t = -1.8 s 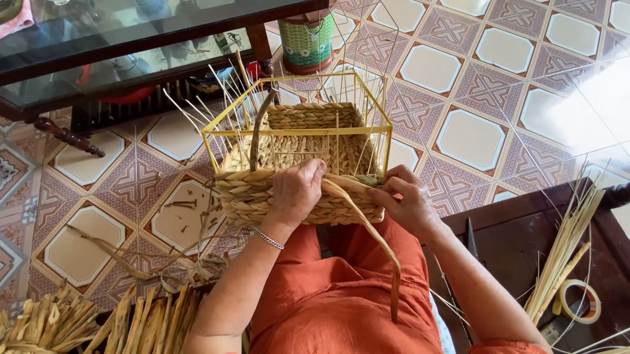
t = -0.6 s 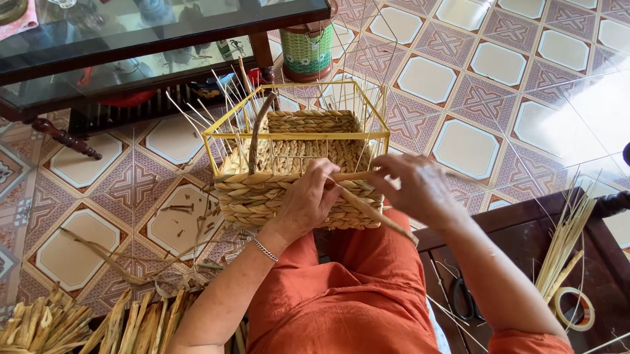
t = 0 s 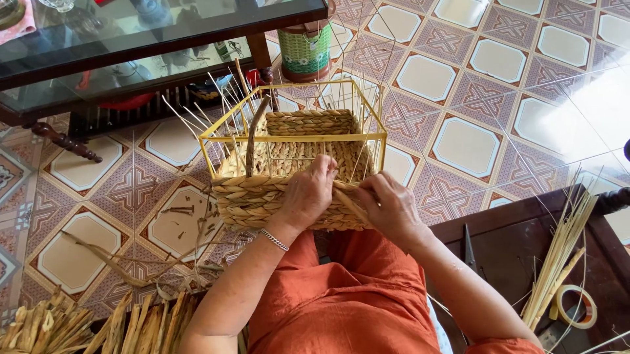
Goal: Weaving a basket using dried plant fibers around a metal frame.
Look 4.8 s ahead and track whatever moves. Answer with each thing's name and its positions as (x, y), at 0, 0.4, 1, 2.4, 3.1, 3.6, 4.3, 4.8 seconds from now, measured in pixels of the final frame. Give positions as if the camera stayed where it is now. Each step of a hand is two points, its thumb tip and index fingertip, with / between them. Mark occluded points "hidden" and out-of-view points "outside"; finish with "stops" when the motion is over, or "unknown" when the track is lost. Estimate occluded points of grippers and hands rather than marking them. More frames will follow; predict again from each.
woven basket with yellow metal frame: (295, 163) (294, 163) (294, 162) (294, 163) (296, 161) (296, 164) (313, 163) (319, 163)
dried fiber strand: (349, 195) (354, 194) (371, 231) (378, 194) (383, 171) (369, 186) (384, 199) (392, 193)
left hand: (336, 170)/(330, 165) (343, 172)/(347, 162) (358, 195)/(343, 185) (353, 174)/(360, 164) (365, 178)/(364, 169) (358, 182)/(352, 177) (330, 179)/(325, 177) (328, 175)/(325, 173)
right hand: (354, 192)/(368, 189) (367, 211)/(365, 194) (379, 163)/(391, 174) (390, 205)/(393, 196) (390, 170)/(396, 165) (373, 184)/(386, 185) (438, 216)/(439, 218) (485, 287)/(492, 297)

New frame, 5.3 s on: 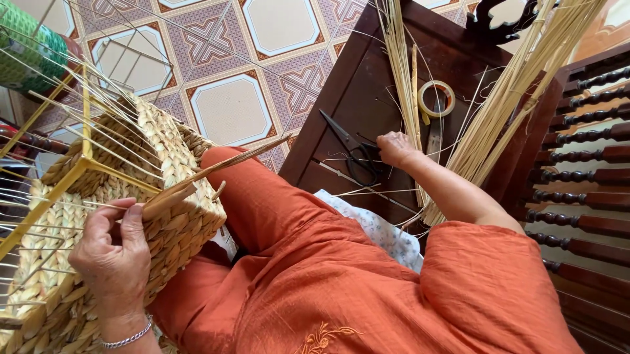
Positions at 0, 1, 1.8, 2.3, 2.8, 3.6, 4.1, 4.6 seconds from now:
woven basket with yellow metal frame: (103, 211) (101, 212) (85, 222) (68, 239) (50, 250) (55, 248) (66, 239) (64, 243)
thin pale stick: hidden (377, 143) (353, 184) (306, 99) (136, 192) (139, 178) (125, 176) hidden
dried fiber strand: (224, 164) (223, 164) (224, 164) (213, 169) (234, 161) (180, 194) (192, 181) (189, 183)
left hand: (137, 207)/(132, 209) (140, 201)/(134, 205) (146, 197)/(140, 194) (162, 205)/(137, 199) (153, 227)/(140, 219) (156, 195)/(152, 184) (148, 200)/(125, 187) (156, 187)/(139, 182)
right hand: (380, 153)/(382, 148) (389, 158)/(392, 155) (363, 193)/(366, 196) (264, 146)/(262, 136) (155, 187)/(155, 179) (191, 209)/(196, 199) (192, 161)/(199, 154) (184, 160)/(171, 154)

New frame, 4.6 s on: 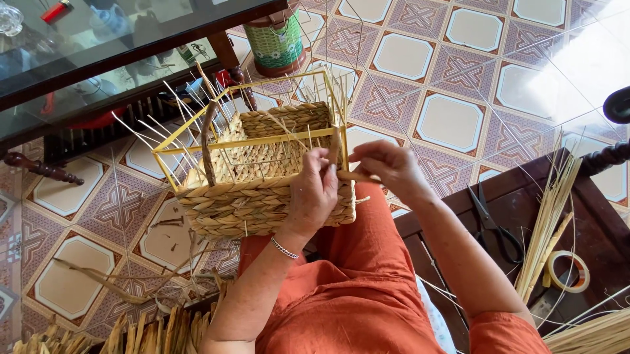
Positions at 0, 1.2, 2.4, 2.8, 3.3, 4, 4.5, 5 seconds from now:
woven basket with yellow metal frame: (261, 162) (262, 165) (257, 177) (249, 169) (250, 166) stops
dried fiber strand: (359, 177) (343, 176) (349, 183) (348, 181) (352, 175) hidden hidden hidden
long dried fiber strand: hidden hidden (270, 240) (352, 198) (430, 211) (441, 184) (433, 166) (376, 184)
left hand: (337, 166)/(331, 156) (300, 195)/(301, 186) (262, 255)/(265, 238) (332, 215)/(329, 208) (324, 176)/(325, 167) (319, 178)/(328, 173) (328, 178)/(331, 184) (343, 177)/(330, 184)
right hand: (364, 160)/(357, 151) (357, 177)/(355, 165) (347, 186)/(353, 174) (365, 196)/(355, 189) (492, 86)/(494, 77) (341, 176)/(338, 173) (363, 197)/(362, 189) (348, 169)/(351, 170)

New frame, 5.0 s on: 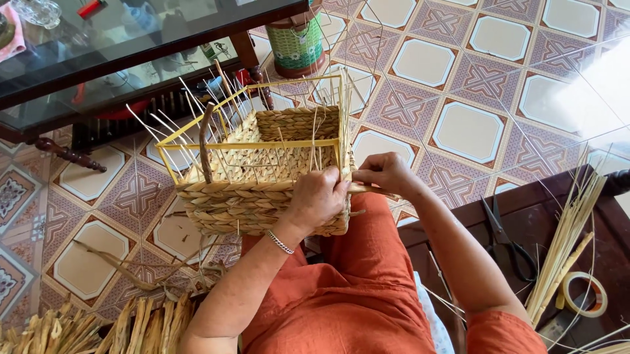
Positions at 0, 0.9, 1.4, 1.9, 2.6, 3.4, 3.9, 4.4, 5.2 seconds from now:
woven basket with yellow metal frame: (264, 163) (236, 198) (278, 164) (303, 156) (293, 152) (290, 152) (259, 164) (255, 168) (265, 165)
long dried fiber strand: (384, 193) (272, 254) (309, 236) (309, 226) (314, 232) (306, 233) (287, 235) (282, 230) (226, 202)
wide pale dried fiber strand: hidden hidden hidden hidden hidden hidden outside outside (98, 307)
left hand: (351, 184)/(338, 189) (144, 257)/(145, 261) (188, 216)/(187, 216) (212, 192)/(215, 187) (235, 195)/(232, 195) (227, 187)/(221, 185) (194, 207)/(184, 200) (130, 349)/(123, 345) (228, 219)/(215, 216)
right hand: (357, 175)/(361, 177) (325, 129)/(329, 124) (365, 118)/(371, 105) (281, 172)/(269, 169) (230, 162)/(230, 164) (242, 188)/(263, 183) (234, 199)/(213, 195) (235, 193)/(217, 193) (229, 208)/(227, 203)

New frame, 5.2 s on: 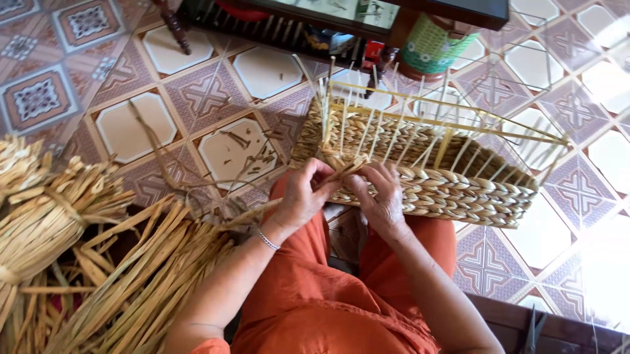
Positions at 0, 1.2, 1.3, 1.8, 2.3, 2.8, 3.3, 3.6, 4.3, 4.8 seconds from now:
long dried fiber strand: (354, 169) (383, 219) (382, 220) (383, 228) (466, 252) (501, 173) (484, 192) (496, 201) (465, 203) (468, 201)
wide pale dried fiber strand: (261, 208) (437, 212) (438, 209) (436, 193) (403, 166) (364, 159) (417, 224) (409, 224) (425, 249) (411, 249)
left hand: (339, 183)/(329, 173) (341, 160)/(338, 158) (336, 161)/(335, 159) (338, 145)/(341, 140) (349, 149)/(349, 158) (354, 163)/(353, 165) (361, 164)/(359, 160) (352, 164)/(347, 165) (358, 148)/(359, 150) (363, 177)/(360, 154)
right hand: (354, 176)/(355, 170) (361, 157)/(367, 156) (354, 157)/(361, 157) (355, 158)/(362, 156) (365, 180)/(366, 174) (374, 157)/(373, 150) (372, 165)/(379, 170) (365, 162)/(385, 169) (370, 197)/(388, 184) (382, 149)/(388, 153)

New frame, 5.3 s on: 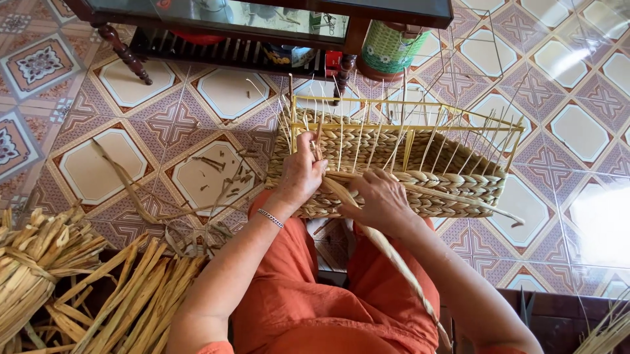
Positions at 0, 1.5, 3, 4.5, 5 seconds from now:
long dried fiber strand: (448, 198) (379, 214) (488, 180) (497, 214) (431, 249)
wide pale dried fiber strand: (394, 258) (450, 177) (374, 191) (521, 235) (504, 175)
left hand: (326, 159)/(315, 137) (334, 181)/(334, 178) (359, 198)/(350, 183) (355, 164)/(356, 172) (370, 200)/(361, 184)
right hand: (342, 198)/(355, 185) (344, 174)/(371, 168) (385, 159)/(391, 163) (399, 183)/(410, 182) (404, 160)/(410, 161)

